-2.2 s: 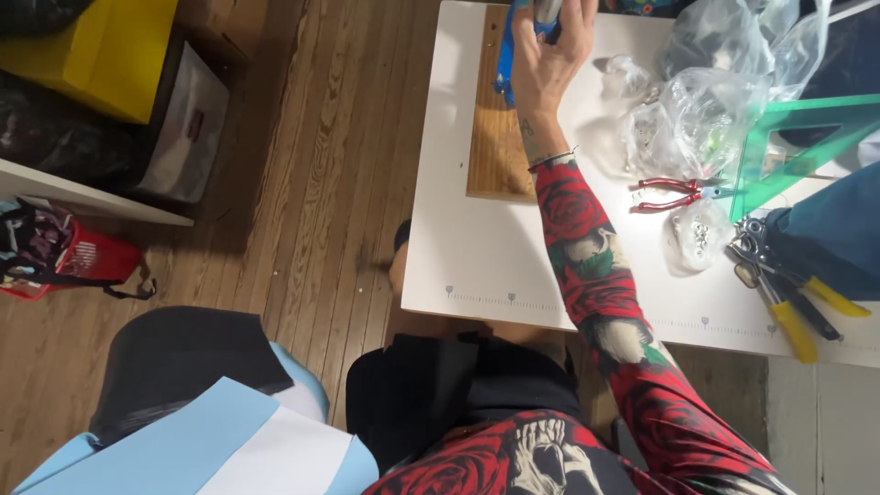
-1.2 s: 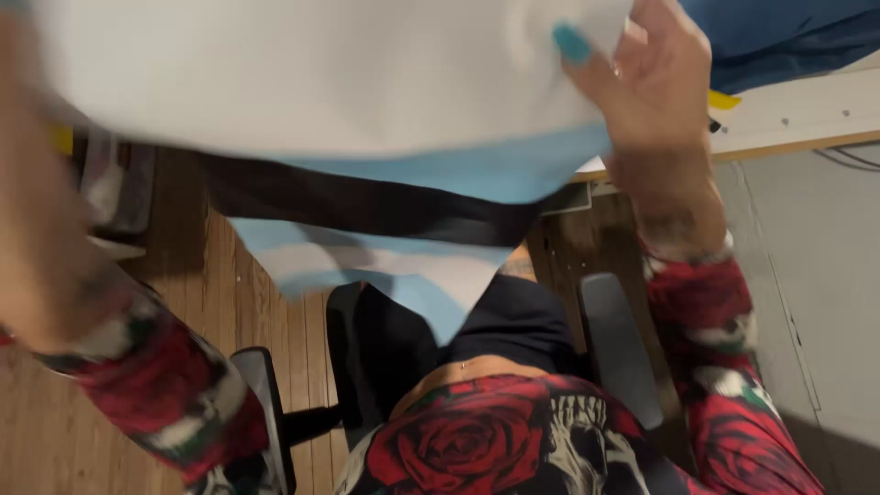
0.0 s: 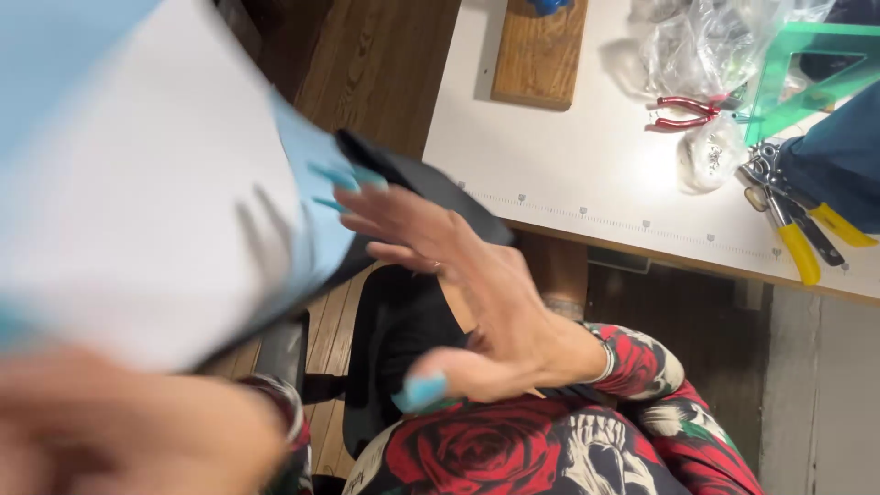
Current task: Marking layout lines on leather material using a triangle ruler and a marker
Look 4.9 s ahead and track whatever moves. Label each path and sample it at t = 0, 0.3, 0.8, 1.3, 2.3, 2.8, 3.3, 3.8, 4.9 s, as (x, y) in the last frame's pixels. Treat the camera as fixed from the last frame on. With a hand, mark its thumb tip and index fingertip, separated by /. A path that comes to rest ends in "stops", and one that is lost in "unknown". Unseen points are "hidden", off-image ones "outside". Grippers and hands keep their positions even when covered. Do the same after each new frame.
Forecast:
blue, white and black leather piece: (434, 193) (381, 227) (494, 181) (621, 183) (537, 195) (524, 203) (527, 189) (503, 207) (547, 187)
right hand: (412, 362)/(388, 195) (514, 184)/(514, 207) (632, 168)/(612, 169) unknown

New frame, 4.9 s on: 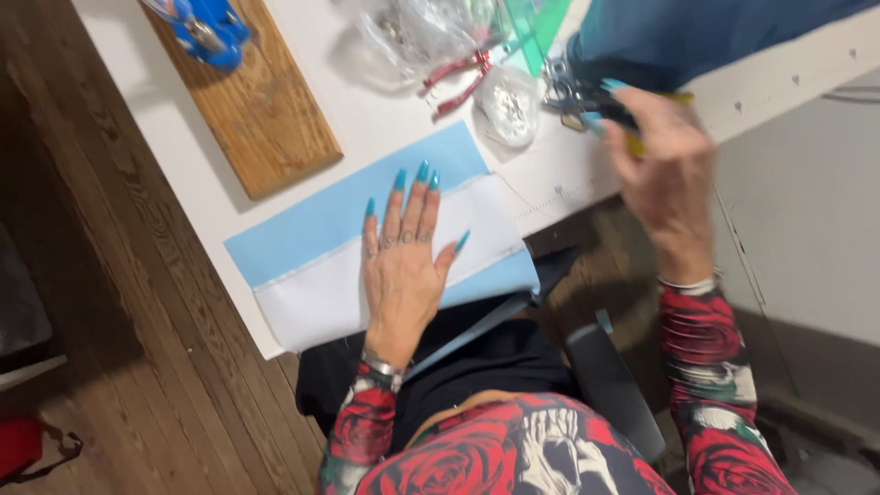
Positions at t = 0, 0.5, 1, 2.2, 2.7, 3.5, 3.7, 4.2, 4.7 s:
green triangle ruler: (539, 28) (523, 66) (504, 111) (447, 290) (324, 315) (341, 287) (338, 284) stops
left hand: (458, 242)/(435, 185) (422, 283)/(406, 229) (301, 338)/(311, 269) (343, 322)/(329, 310) (384, 380)/(395, 378) (360, 324)/(314, 294) stops

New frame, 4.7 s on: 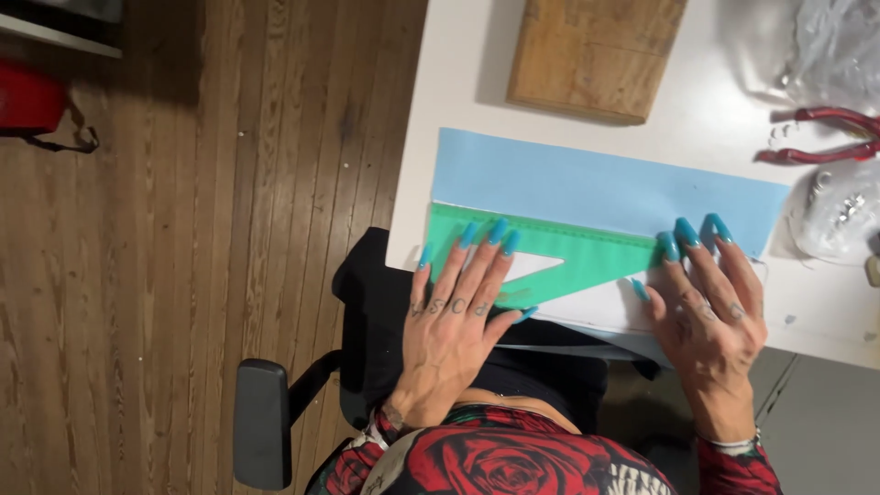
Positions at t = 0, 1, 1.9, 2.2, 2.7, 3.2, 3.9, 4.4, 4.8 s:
green triangle ruler: (529, 256) (529, 251) (539, 252) (560, 260) (572, 279) (561, 268) (526, 269) stops
black marker: outside outside outside outside outside outside (806, 271) (685, 223) (682, 226)
left hand: (522, 312)/(507, 254) (523, 309)/(511, 253) (544, 318)/(524, 256) (554, 329)/(538, 268) (558, 345)/(543, 281) (550, 329)/(540, 272) (521, 320)/(504, 261) stops
right hand: (651, 287)/(665, 248) (666, 284)/(682, 249) (676, 290)/(691, 270) (704, 304)/(748, 277) outside outside outside (736, 226)/(705, 213) (718, 213)/(713, 216)

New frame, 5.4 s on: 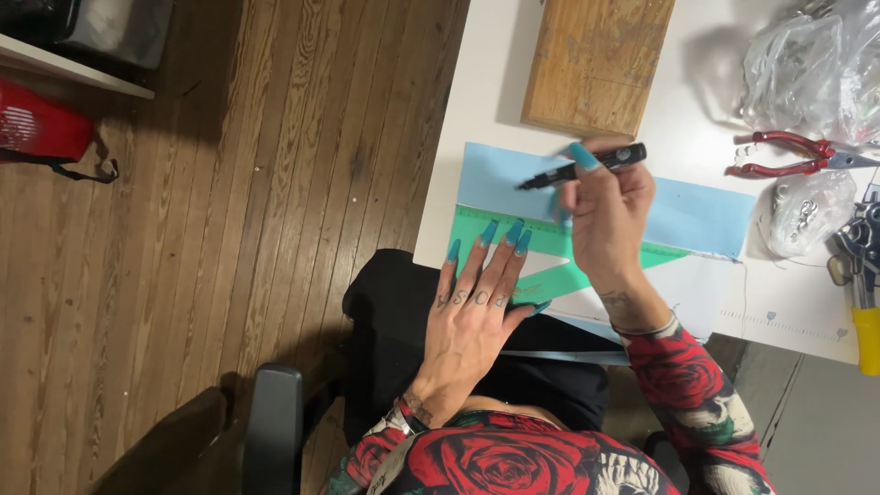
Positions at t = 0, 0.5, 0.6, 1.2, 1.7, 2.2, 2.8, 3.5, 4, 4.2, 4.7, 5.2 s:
black marker: (582, 168) (517, 186) (521, 184) (526, 187) (524, 187) (523, 187) (522, 184) (532, 182) (523, 193) (523, 193) (557, 178) (589, 187)
right hand: (581, 157)/(582, 148) (489, 190)/(495, 180) (491, 187)/(496, 179) (500, 190)/(502, 186) (501, 190)/(500, 187) (497, 191)/(497, 186) (498, 187)/(500, 186) (504, 186)/(508, 177) (498, 200)/(497, 192) (498, 198)/(498, 193) (527, 176)/(529, 174) (563, 181)/(569, 172)

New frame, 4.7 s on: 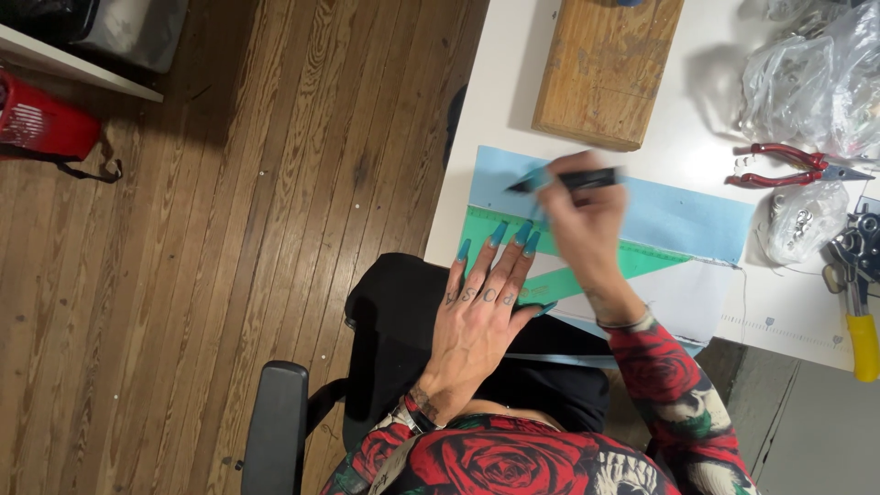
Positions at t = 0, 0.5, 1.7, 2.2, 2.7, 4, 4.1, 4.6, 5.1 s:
black marker: (567, 182) (598, 190) (565, 207) (563, 205) (562, 204) (579, 210) (579, 210) (588, 210) (587, 211)
right hand: (540, 177)/(542, 174) (574, 182)/(580, 174) (546, 202)/(550, 199) (549, 203)/(548, 200) (546, 202)/(548, 200) (559, 206)/(563, 206) (561, 206)/(565, 208) (573, 203)/(574, 208) (573, 206)/(572, 210)

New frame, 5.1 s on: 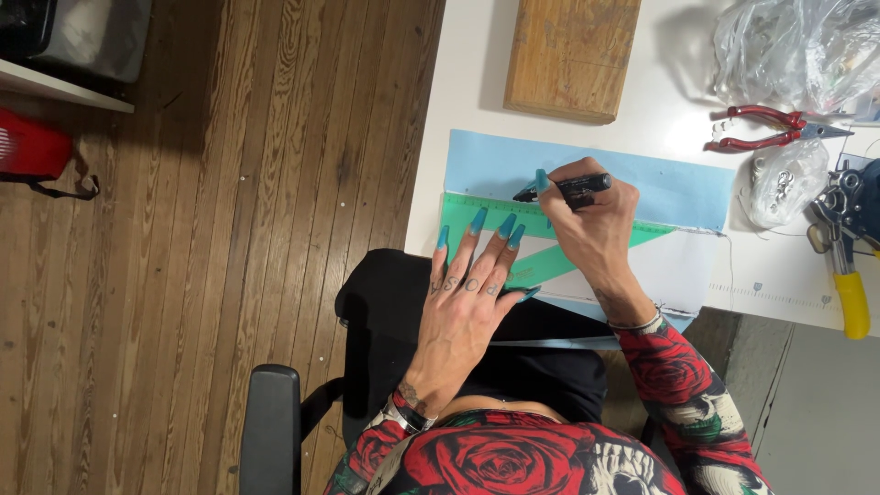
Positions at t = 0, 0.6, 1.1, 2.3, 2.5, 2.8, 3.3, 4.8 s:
black marker: (564, 188) (552, 211) (653, 232) (653, 236) (652, 238) (681, 230) (595, 201) (617, 201)
right hand: (549, 185)/(549, 189) (539, 196)/(532, 199) (636, 238)/(630, 219) (630, 242)/(638, 223) (628, 244)/(635, 222) (667, 239)/(664, 208) (580, 194)/(586, 196) (600, 191)/(608, 200)

